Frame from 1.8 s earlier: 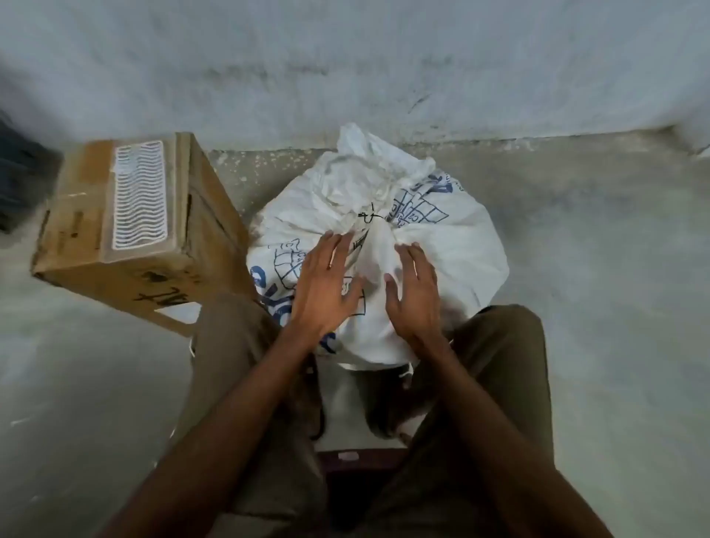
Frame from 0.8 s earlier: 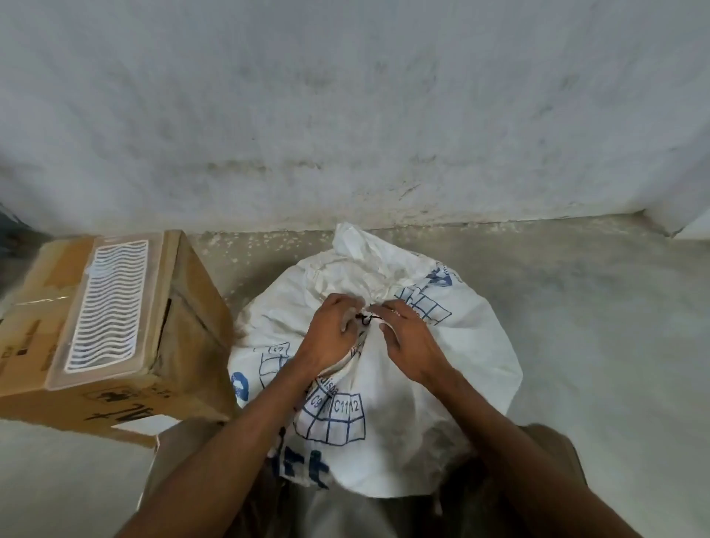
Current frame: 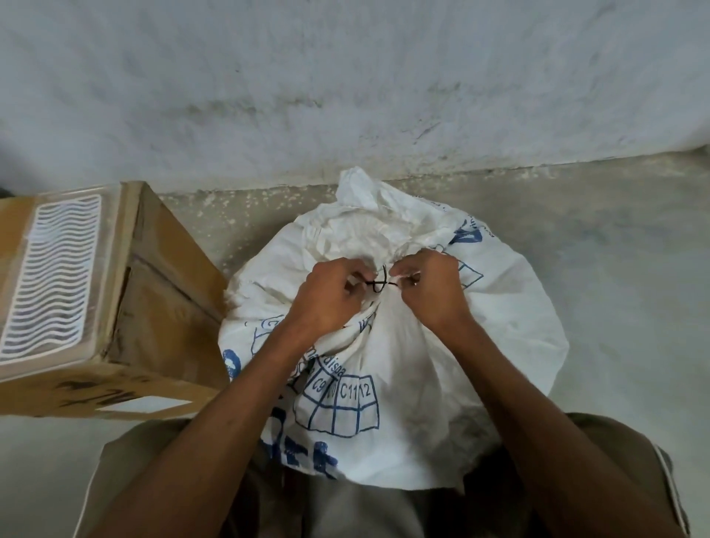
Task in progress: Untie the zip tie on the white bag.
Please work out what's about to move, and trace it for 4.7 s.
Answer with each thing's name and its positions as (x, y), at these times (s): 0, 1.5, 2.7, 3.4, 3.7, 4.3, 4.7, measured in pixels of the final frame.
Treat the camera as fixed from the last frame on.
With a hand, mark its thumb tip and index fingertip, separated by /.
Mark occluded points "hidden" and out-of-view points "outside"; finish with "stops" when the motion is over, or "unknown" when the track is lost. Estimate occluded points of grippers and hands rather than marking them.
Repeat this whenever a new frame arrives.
black zip tie: (380, 283) (389, 282) (375, 283) (369, 284) stops
left hand: (362, 286)/(374, 279) (389, 267)/(384, 272) (354, 250)/(351, 266) (371, 285)/(360, 265) (356, 285)/(357, 288) (345, 292)/(352, 296) (349, 285)/(349, 293)
right hand: (411, 283)/(391, 274) (404, 286)/(402, 285) (396, 289)/(389, 292) (386, 282)/(380, 283) (385, 280)/(378, 282) (383, 282)/(376, 284) (376, 283)/(370, 280)

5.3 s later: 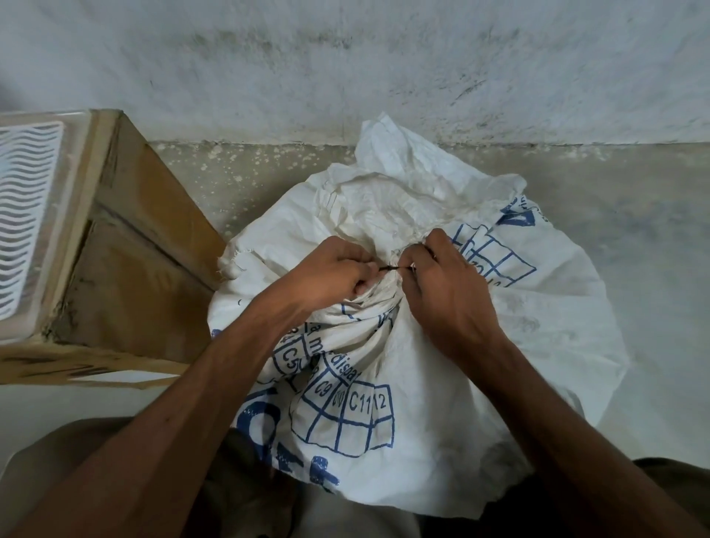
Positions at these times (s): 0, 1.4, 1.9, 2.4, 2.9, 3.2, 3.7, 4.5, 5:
black zip tie: (389, 267) (402, 263) (404, 262) (406, 260) (406, 259) (404, 258) (410, 257) (416, 246) (486, 298)
left hand: (368, 274)/(372, 282) (384, 263)/(391, 264) (385, 263)/(389, 261) (393, 255)/(384, 262) (392, 258)/(391, 258) (387, 254)/(383, 256) (352, 240)/(361, 236) (419, 286)/(393, 266) (399, 310)/(408, 283)
right hand: (409, 266)/(411, 263) (416, 268)/(413, 262) (425, 268)/(419, 262) (433, 273)/(420, 264) (427, 268)/(419, 265) (428, 268)/(417, 265) (428, 266)/(422, 263) (420, 258)/(420, 257) (509, 262)/(510, 263)

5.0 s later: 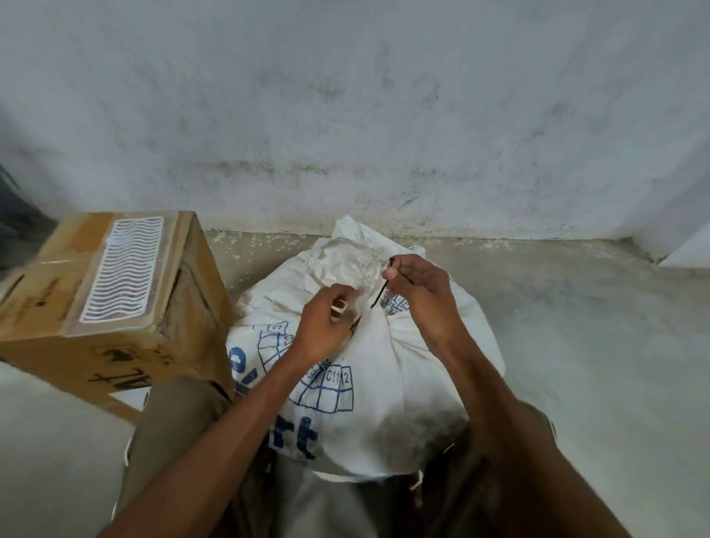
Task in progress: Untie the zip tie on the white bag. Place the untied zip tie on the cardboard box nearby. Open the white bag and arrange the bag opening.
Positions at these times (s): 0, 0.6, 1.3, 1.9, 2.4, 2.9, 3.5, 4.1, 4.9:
white woven sack with blue print: (372, 357) (372, 357) (372, 357) (372, 357) (372, 357) (372, 357) (368, 348) (368, 393) (366, 428)
black zip tie: (382, 291) (291, 287) (115, 244) (125, 245) (114, 282) stops
left hand: (352, 313)/(356, 298) (266, 332)/(269, 330) (94, 274)/(105, 273) (115, 264)/(120, 262) (250, 306)/(251, 299) (340, 321)/(340, 311) (359, 324)/(347, 317) (322, 367)/(324, 362) (335, 365)/(314, 382)
right hand: (388, 275)/(388, 275) (307, 254)/(300, 256) (154, 234)/(144, 233) (168, 252)/(164, 248) (291, 285)/(287, 281) (386, 313)/(387, 309) (376, 321)/(382, 312) (391, 367)/(393, 367) (384, 392)/(405, 392)

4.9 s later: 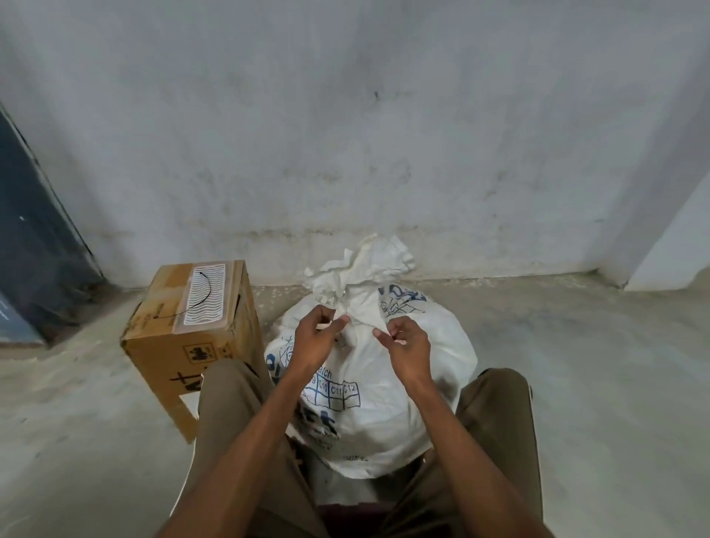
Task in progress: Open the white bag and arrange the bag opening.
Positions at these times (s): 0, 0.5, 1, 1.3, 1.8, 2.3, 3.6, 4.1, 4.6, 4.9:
white woven sack with blue print: (368, 366) (365, 366) (369, 361) (367, 364) (365, 372) (369, 373) (367, 358) (368, 347) (372, 347) (365, 340)
left hand: (347, 318)/(336, 327) (350, 328)/(340, 319) (354, 353)/(369, 341) (338, 295)/(344, 295) (347, 326)/(338, 320) (342, 343)/(338, 314) (342, 346)/(338, 349) (352, 321)/(337, 309) (319, 311)/(327, 289) (293, 290)/(307, 247)
right hand: (376, 333)/(388, 333) (371, 332)/(397, 320) (386, 317)/(386, 311) (373, 320)/(377, 318) (383, 376)/(367, 365) (382, 335)/(390, 333) (400, 334)/(413, 319) (367, 325)/(378, 307) (401, 319)/(402, 299) (422, 301)/(419, 273)

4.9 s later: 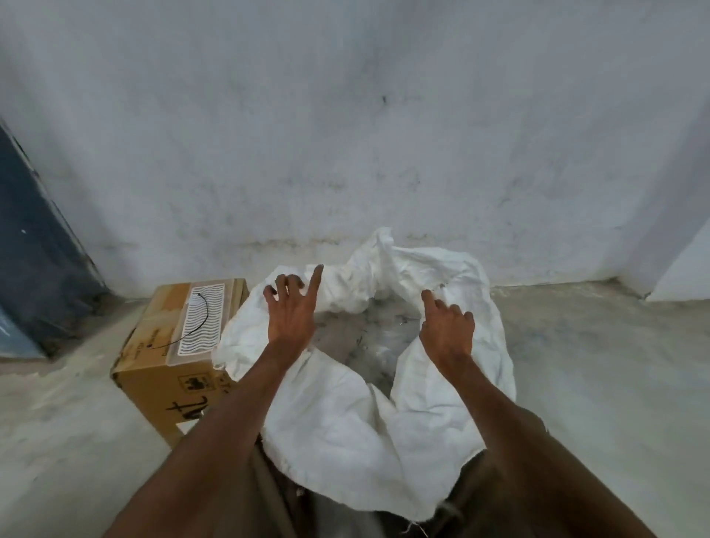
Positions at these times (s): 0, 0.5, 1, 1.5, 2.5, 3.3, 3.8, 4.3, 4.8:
white woven sack with blue print: (372, 377) (380, 393) (366, 387) (385, 386) (390, 384) (382, 376) stops
left hand: (294, 322)/(308, 273) (333, 337)/(320, 292) (344, 301)/(352, 266) (359, 283)/(364, 239) (377, 285)/(370, 276) (344, 249)/(345, 255) (336, 249)/(346, 257) (368, 260)/(365, 262) (383, 284)/(366, 273)
right hand: (434, 334)/(431, 302) (438, 332)/(434, 313) (399, 292)/(406, 267) (430, 266)/(407, 256) (422, 261)/(418, 253) (403, 259)/(397, 258) (404, 258)/(394, 256) (386, 237)/(402, 264) (390, 263)/(397, 274)

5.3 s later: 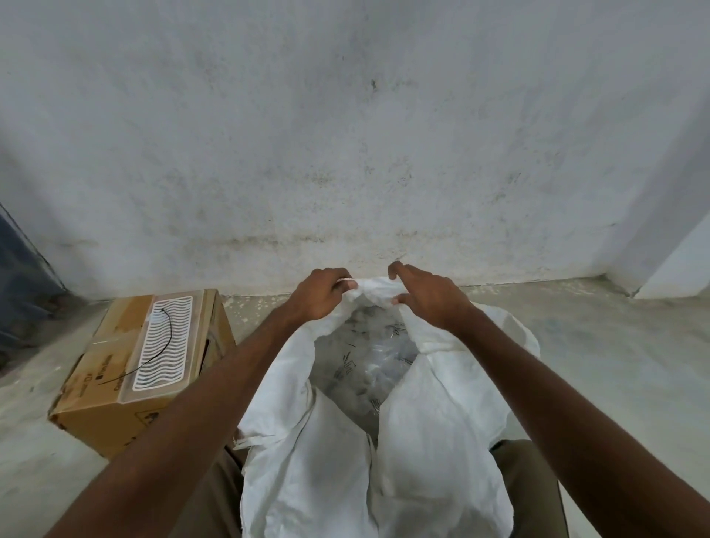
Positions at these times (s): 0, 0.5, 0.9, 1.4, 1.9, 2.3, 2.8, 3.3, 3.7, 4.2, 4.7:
white woven sack with blue print: (379, 410) (377, 417) (389, 414) (398, 414) (396, 417) (383, 431) (381, 428) (379, 423) (379, 434) (383, 432) (379, 424)
left hand: (352, 281)/(349, 288) (380, 289)/(383, 285) (376, 287)/(375, 296) (441, 303)/(439, 307) (437, 328)/(457, 298) (425, 311)/(438, 300) (444, 325)/(460, 312) (458, 307)/(458, 316) (461, 323)/(452, 339) (478, 332)/(479, 349) (487, 330)/(490, 317)
right hand: (391, 300)/(395, 279) (411, 274)/(415, 296) (417, 320)/(435, 310) (449, 327)/(463, 321) (467, 346)/(472, 331) (472, 358)/(490, 335) (475, 357)/(487, 353) (472, 342)/(493, 356) (496, 340)/(486, 373) (482, 353)/(465, 364) (523, 342)/(487, 361)

